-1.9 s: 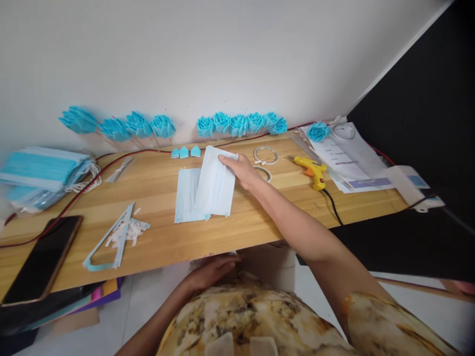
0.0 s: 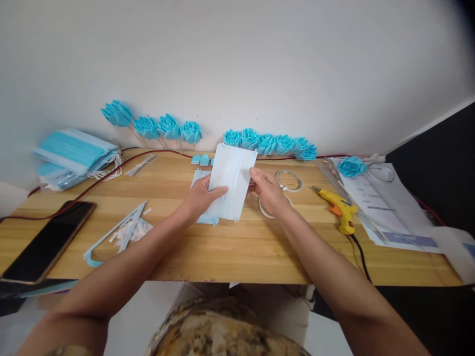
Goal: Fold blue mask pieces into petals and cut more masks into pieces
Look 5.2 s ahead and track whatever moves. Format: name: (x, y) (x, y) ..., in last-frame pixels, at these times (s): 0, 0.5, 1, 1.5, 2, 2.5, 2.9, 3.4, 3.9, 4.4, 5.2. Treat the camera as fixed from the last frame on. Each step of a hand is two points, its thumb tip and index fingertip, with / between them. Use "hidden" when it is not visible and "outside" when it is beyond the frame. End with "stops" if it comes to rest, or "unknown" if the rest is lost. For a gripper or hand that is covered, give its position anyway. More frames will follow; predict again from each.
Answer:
pale blue face mask without ear loops: (232, 182) (226, 193) (230, 197) (228, 202) (230, 204) (234, 208) (245, 189) (236, 171) (236, 172) (230, 185) (224, 197)
left hand: (230, 187)/(228, 181) (230, 192)/(226, 194) (232, 195)/(226, 200) (229, 190)/(225, 194) (230, 191)/(227, 193) (235, 199)/(233, 198) (233, 203)/(226, 205) (208, 172)/(205, 168) (204, 168)/(204, 167) (195, 156)/(215, 172) (229, 192)/(225, 194)
right hand: (248, 168)/(243, 180) (240, 180)/(243, 193) (241, 180)/(241, 190) (238, 183)/(241, 194) (237, 185)/(237, 191) (238, 184)/(239, 191) (255, 170)/(254, 173) (260, 167)/(258, 172) (261, 167)/(259, 172) (255, 170)/(254, 177) (241, 180)/(242, 193)

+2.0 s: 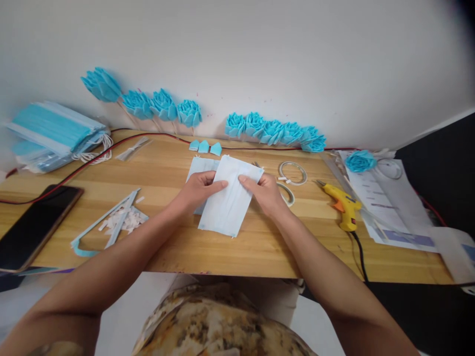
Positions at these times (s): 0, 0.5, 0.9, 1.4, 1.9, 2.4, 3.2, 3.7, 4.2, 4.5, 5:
pale blue face mask without ear loops: (230, 196) (234, 200) (248, 181) (238, 160) (239, 161) (231, 175) (224, 188) (222, 191) (225, 196) (228, 197) (229, 194)
left hand: (231, 182)/(227, 184) (236, 192)/(233, 189) (233, 196)/(225, 197) (208, 160)/(203, 155) (203, 155)/(203, 154) (193, 141)/(215, 161) (230, 183)/(225, 185) (228, 184)/(224, 184) (229, 184)/(224, 186) (231, 189)/(224, 192) (234, 197)/(228, 196)
right hand: (239, 176)/(238, 183) (240, 175)/(240, 182) (260, 160)/(258, 163) (266, 157)/(263, 163) (267, 156)/(264, 162) (260, 160)/(257, 167) (244, 171)/(243, 184) (243, 172)/(241, 186) (236, 180)/(238, 189) stops

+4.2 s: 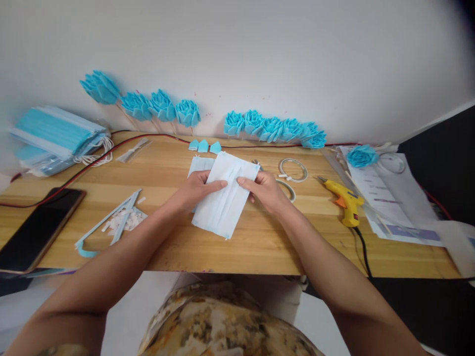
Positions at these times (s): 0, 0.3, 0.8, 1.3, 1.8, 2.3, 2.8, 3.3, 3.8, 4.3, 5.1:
pale blue face mask without ear loops: (226, 195) (228, 196) (229, 192) (228, 201) (216, 179) (217, 181) (218, 179) (224, 185) (221, 197) (223, 192) (207, 177)
white-handled scissors: (281, 185) (281, 185) (281, 185) (281, 185) (281, 185) (281, 185) (266, 185) (305, 123) (265, 156) (268, 159) (249, 173)
left hand: (229, 182)/(225, 185) (232, 187)/(224, 190) (234, 195)/(229, 195) (236, 198)/(231, 199) (223, 178)/(221, 173) (225, 181)/(222, 177) (222, 173)/(222, 176) (221, 174)/(221, 181) (217, 162)/(228, 188) (224, 174)/(235, 188) (216, 173)/(213, 174)
right hand: (236, 178)/(238, 188) (235, 180)/(237, 188) (237, 176)/(240, 188) (240, 172)/(243, 181) (300, 177)/(293, 176) (296, 181)/(291, 180) (271, 189)/(272, 177) (316, 128)/(279, 136) (249, 175)/(253, 158) (246, 174)/(252, 157) (246, 184)/(238, 176)

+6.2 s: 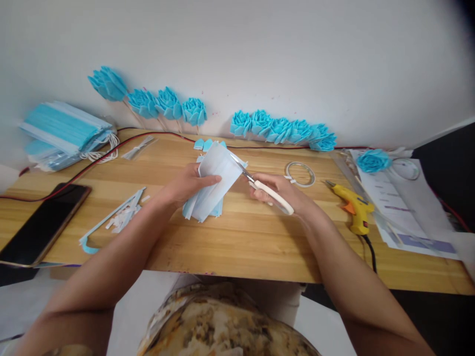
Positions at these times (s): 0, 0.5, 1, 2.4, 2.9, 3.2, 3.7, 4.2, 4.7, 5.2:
pale blue face mask without ear loops: (213, 182) (212, 182) (212, 183) (210, 187) (208, 191) (206, 189) (208, 190) (209, 192) (210, 193) (211, 197)
white-handled scissors: (256, 183) (257, 183) (258, 183) (255, 188) (253, 190) (253, 190) (252, 190) stops
left hand: (223, 178)/(217, 180) (224, 179)/(218, 180) (223, 179)/(218, 180) (225, 175)/(216, 177) (227, 177)/(219, 178) (224, 174)/(216, 175) (227, 176)/(218, 178) (229, 178)/(220, 179) (230, 180)/(220, 180) (233, 184)/(222, 185)
right hand: (249, 192)/(245, 189) (249, 192)/(241, 185) (248, 195)/(241, 184) (251, 200)/(243, 198) (247, 202)/(245, 202) (245, 202)/(245, 200) (247, 201)/(244, 202) (246, 200)/(240, 196) (244, 203)/(242, 199) (243, 203)/(240, 199)

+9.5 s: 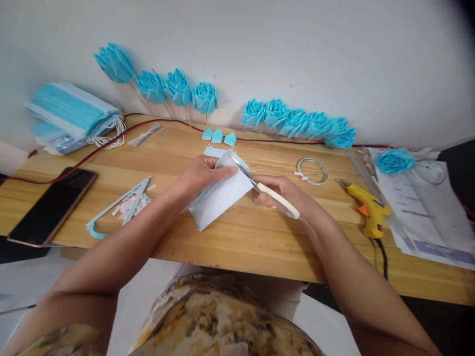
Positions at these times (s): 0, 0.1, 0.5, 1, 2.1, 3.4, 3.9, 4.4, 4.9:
right hand: (255, 198)/(252, 196) (254, 198)/(253, 196) (251, 199)/(248, 195) (250, 199)/(240, 188) (255, 198)/(245, 191) (250, 199)/(242, 190) (250, 199)/(240, 188) (248, 200)/(239, 186) (253, 199)/(247, 193)

